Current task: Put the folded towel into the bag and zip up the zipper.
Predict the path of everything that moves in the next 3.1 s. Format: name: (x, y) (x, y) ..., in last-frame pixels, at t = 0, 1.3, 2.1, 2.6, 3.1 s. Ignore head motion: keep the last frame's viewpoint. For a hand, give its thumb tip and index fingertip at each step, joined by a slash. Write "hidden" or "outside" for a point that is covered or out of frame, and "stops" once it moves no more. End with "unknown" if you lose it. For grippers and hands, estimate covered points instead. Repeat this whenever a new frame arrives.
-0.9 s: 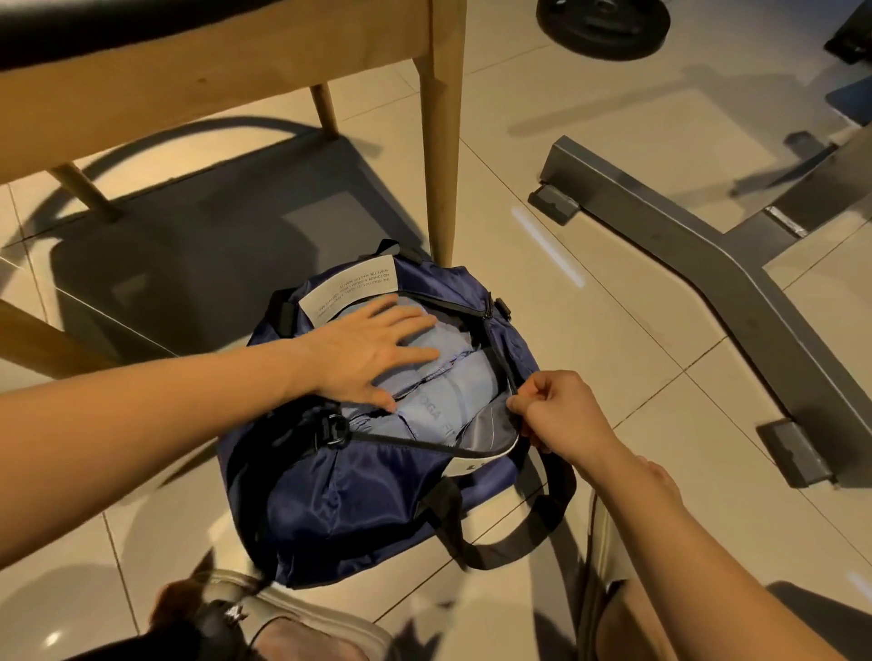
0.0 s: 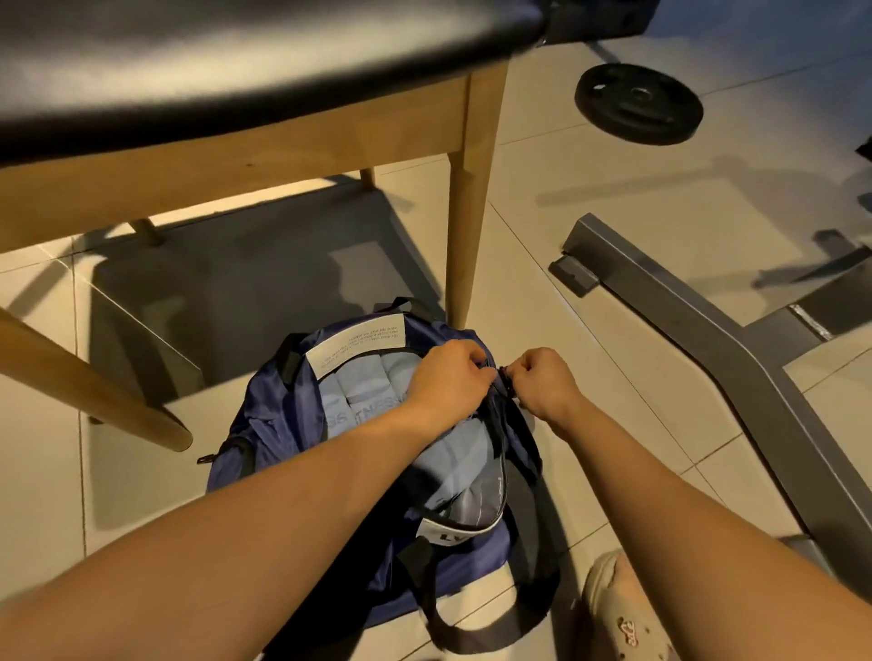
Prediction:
left hand: (488, 369)/(480, 377) (388, 319)/(387, 346) (230, 358)/(238, 380) (172, 384)/(187, 405) (117, 453)/(139, 460)
right hand: (515, 373)/(516, 387) (495, 337)/(489, 318) (437, 359)/(433, 350) (314, 370)/(335, 372) (454, 376)/(451, 344)

